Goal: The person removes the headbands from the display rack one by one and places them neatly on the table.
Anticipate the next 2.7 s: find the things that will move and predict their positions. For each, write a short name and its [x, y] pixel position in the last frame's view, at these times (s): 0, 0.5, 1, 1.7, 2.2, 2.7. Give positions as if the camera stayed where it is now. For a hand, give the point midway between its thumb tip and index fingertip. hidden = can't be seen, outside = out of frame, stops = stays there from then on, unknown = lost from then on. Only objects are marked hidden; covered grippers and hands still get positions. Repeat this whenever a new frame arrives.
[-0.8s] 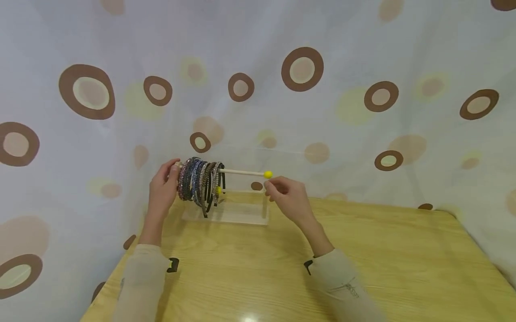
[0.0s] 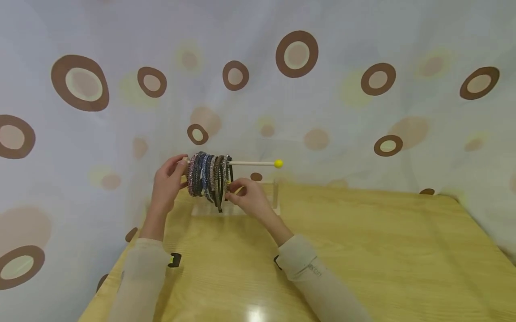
black toothed headband with silver rhinestones: [228, 175] [232, 174] [236, 163] [244, 152] [259, 138] [290, 129]
right hand: [234, 191] [236, 188] [243, 178] [255, 166] [269, 155] [290, 149]

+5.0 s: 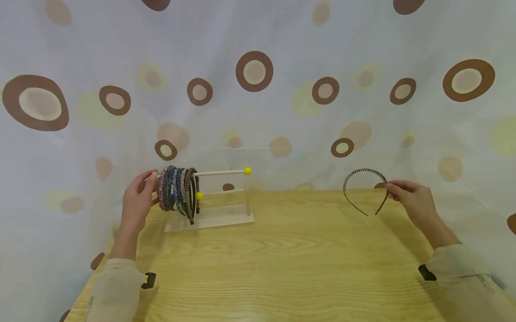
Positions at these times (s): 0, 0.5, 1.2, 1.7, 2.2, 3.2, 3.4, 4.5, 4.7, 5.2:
black toothed headband with silver rhinestones: [365, 190] [374, 200] [370, 200] stops
brown toothed headband: [193, 190] [193, 190] [193, 190] [193, 190] [193, 190] [193, 190] [193, 190] [196, 187] [200, 183] [204, 168]
right hand: [387, 184] [394, 193] [389, 197] [389, 199] unknown

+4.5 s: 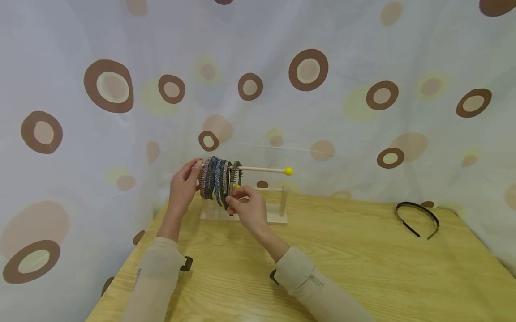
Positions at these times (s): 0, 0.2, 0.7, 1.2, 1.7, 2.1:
brown toothed headband: [235, 181] [240, 177] [245, 163] [259, 152] [268, 140] [279, 136]
right hand: [236, 196] [238, 194] [249, 184] [261, 175] [271, 168] [285, 164]

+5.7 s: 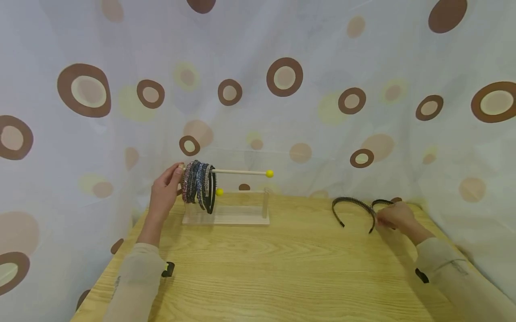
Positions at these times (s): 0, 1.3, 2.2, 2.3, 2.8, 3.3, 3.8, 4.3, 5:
black headband with pale pink rhinestones: [209, 188] [209, 188] [209, 188] [209, 188] [210, 186] [210, 186] [213, 183] [213, 176] [214, 173]
right hand: [379, 214] [277, 190] [225, 192] [221, 193] [213, 202] [212, 201] [221, 195] [225, 190] [226, 188]

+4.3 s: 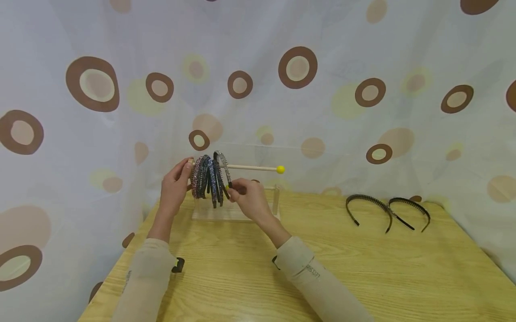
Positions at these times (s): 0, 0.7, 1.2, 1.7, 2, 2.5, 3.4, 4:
black headband with pale pink rhinestones: [223, 173] [224, 169] [227, 163] [240, 153] [246, 143] [275, 135] [342, 178] [405, 222]
right hand: [235, 187] [236, 185] [238, 181] [248, 173] [253, 166] [279, 159] [360, 191] [421, 231]

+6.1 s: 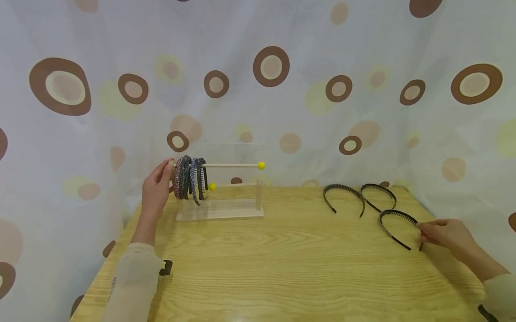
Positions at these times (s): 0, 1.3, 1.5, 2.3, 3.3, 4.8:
dark blue beaded headband: [202, 177] [202, 177] [202, 177] [202, 177] [205, 177] [244, 140]
right hand: [418, 223] [254, 186] [234, 188] [209, 195] [211, 193] [252, 161]

